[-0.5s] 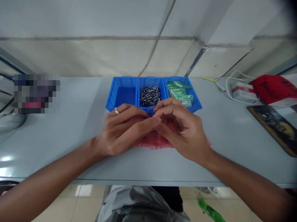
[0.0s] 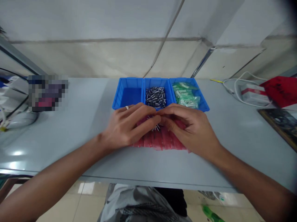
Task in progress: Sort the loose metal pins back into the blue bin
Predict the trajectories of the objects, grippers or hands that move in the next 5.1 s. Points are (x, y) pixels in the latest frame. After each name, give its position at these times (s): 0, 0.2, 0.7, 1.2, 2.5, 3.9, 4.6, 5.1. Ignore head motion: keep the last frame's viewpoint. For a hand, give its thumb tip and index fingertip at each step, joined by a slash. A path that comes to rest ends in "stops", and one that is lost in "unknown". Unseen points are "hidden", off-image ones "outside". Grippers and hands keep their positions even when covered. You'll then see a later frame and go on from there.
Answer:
small metal pin: hidden hidden hidden hidden (166, 92) (155, 115) (160, 115) (171, 107)
left hand: (150, 119)/(157, 117) (140, 105)/(148, 104) (142, 109)/(149, 108) (144, 112)/(151, 111) (147, 112)/(152, 96) (148, 111)/(152, 101) (151, 119)/(152, 119) (147, 113)/(148, 114)
right hand: (163, 116)/(156, 116) (156, 138)/(149, 130) (159, 133)/(150, 134) (162, 128)/(151, 132) (177, 106)/(177, 89) (168, 118)/(158, 119) (173, 115)/(176, 108) (176, 110)/(178, 100)

